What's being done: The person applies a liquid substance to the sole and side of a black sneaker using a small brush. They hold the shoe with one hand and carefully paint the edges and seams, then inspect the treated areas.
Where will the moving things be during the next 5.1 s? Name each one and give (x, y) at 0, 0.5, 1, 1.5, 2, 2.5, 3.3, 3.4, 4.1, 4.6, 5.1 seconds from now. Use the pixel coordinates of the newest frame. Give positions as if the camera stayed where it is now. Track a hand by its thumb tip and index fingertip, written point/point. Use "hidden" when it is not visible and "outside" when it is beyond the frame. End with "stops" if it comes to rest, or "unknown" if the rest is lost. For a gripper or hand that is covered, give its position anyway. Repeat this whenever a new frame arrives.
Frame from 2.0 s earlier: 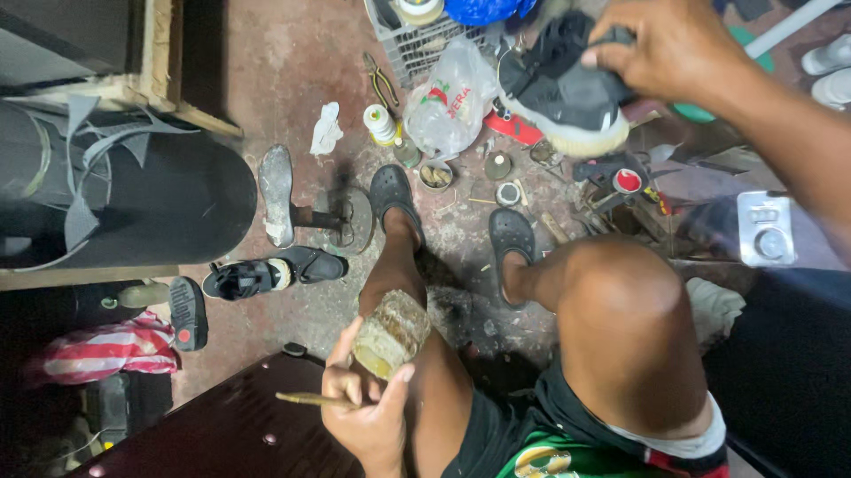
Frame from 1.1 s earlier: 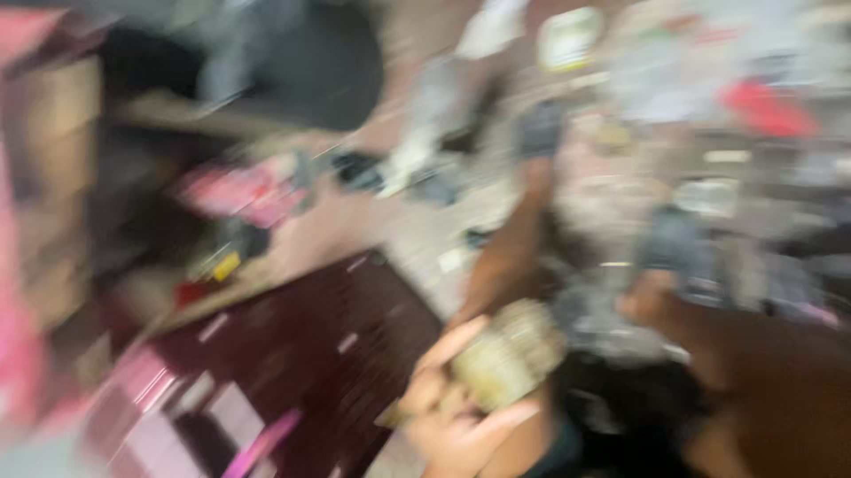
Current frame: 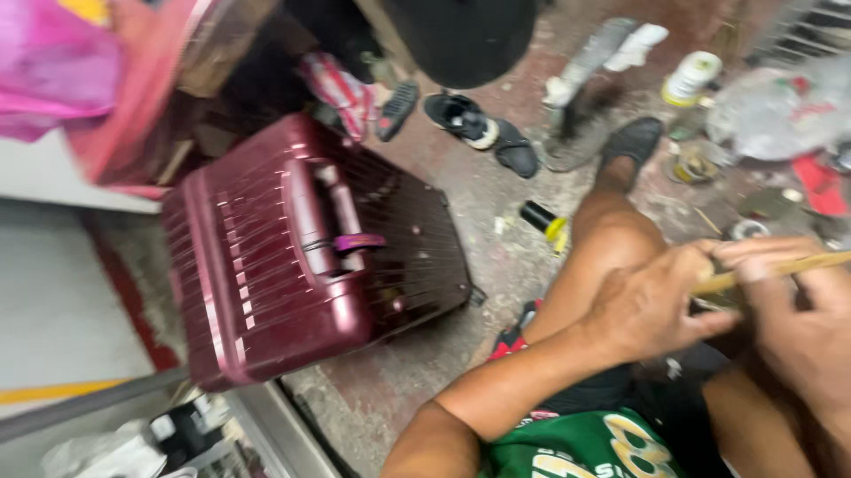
black sneaker with cream sole: (461, 119) (461, 119) (461, 119) (483, 115) (500, 123) (613, 299) (637, 318) (635, 325) (710, 316) (700, 305) (667, 345)
small crusty glue jar: (718, 297) (730, 342) (716, 327) stops
small wooden glue brush: (771, 270) outside (849, 350) outside outside (788, 287) (798, 326) (775, 324) hidden hidden (750, 299)
left hand: (728, 323)/(697, 273) (735, 375)/(748, 304) (491, 92)/(481, 88) (492, 96)/(477, 96) (478, 142)/(478, 134) (604, 446)/(588, 417) (490, 295)/(495, 247) (496, 291)/(514, 232) (498, 286)/(520, 243) (520, 291)/(508, 228) (506, 300)/(515, 236)
right hand: (761, 272)/(748, 276) outside outside outside (828, 207)/(802, 217) (839, 367)/(702, 286) (832, 398)/(733, 321) (807, 390)/(715, 326) (728, 344)/(658, 318) (707, 324)/(650, 306) (784, 369)/(722, 327)

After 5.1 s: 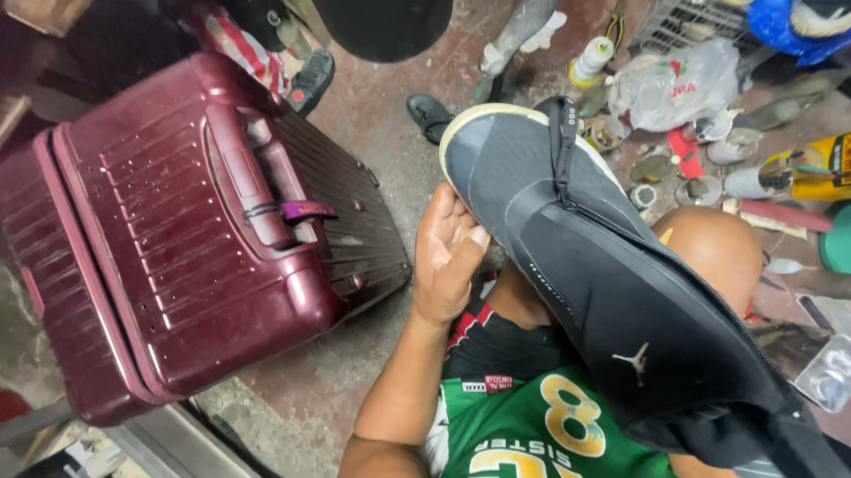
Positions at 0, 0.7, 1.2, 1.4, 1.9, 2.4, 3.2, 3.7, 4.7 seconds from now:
black sneaker with cream sole: (612, 279) (609, 265) (506, 304) (506, 324) (525, 318) (536, 313) (547, 302) (549, 313) (561, 323)
small wooden glue brush: (666, 236) (633, 272) (604, 303) (603, 314) (651, 251) (649, 266) (652, 268) (665, 254) (690, 266)
left hand: (484, 235)/(484, 175) (492, 237)/(490, 183) (471, 247)/(467, 184) (487, 264)/(475, 196) (530, 276)/(502, 191) (541, 276)/(501, 188) (554, 280)/(509, 186) (558, 286)/(527, 193) (573, 300)/(568, 196)
right hand: (696, 290)/(646, 265) (683, 309)/(623, 270) (614, 358)/(561, 293) (610, 338)/(565, 297) (590, 274)/(598, 238) (588, 301)/(601, 240) (596, 299)/(607, 238) (607, 272)/(612, 232) (635, 274)/(633, 239)

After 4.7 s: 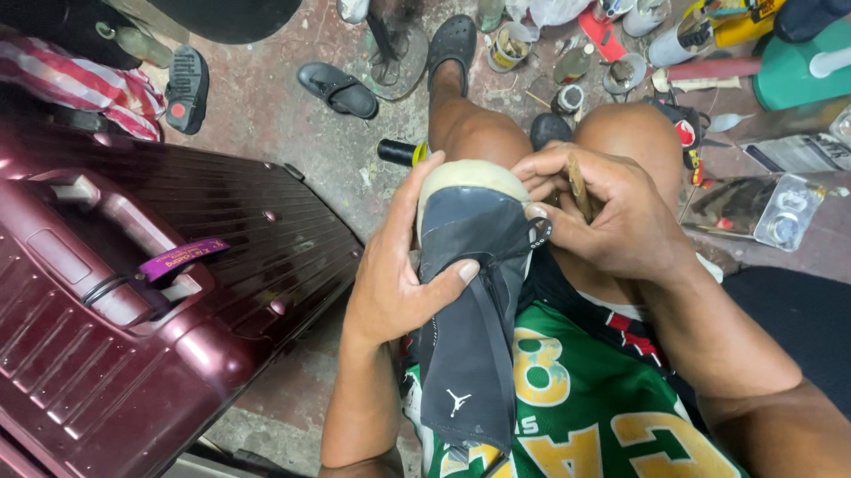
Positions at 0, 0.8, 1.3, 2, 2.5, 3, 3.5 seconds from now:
black sneaker with cream sole: (471, 292) (490, 284) (487, 295) (503, 305) (499, 304) (495, 315) (476, 303)
small wooden glue brush: (578, 189) (578, 156) (611, 158) (588, 178) (567, 171) (583, 198) (582, 197)
left hand: (473, 266)/(432, 159) (442, 223)/(457, 181) (442, 240)/(437, 196) (526, 274)/(470, 199) (506, 259)/(475, 195) (492, 283)/(462, 227) (478, 259)/(472, 213)
right hand: (530, 215)/(518, 179) (536, 193)/(526, 143) (563, 196)/(567, 156) (520, 244)/(555, 149) (514, 227)/(536, 152) (522, 245)/(538, 176) (523, 237)/(538, 178)

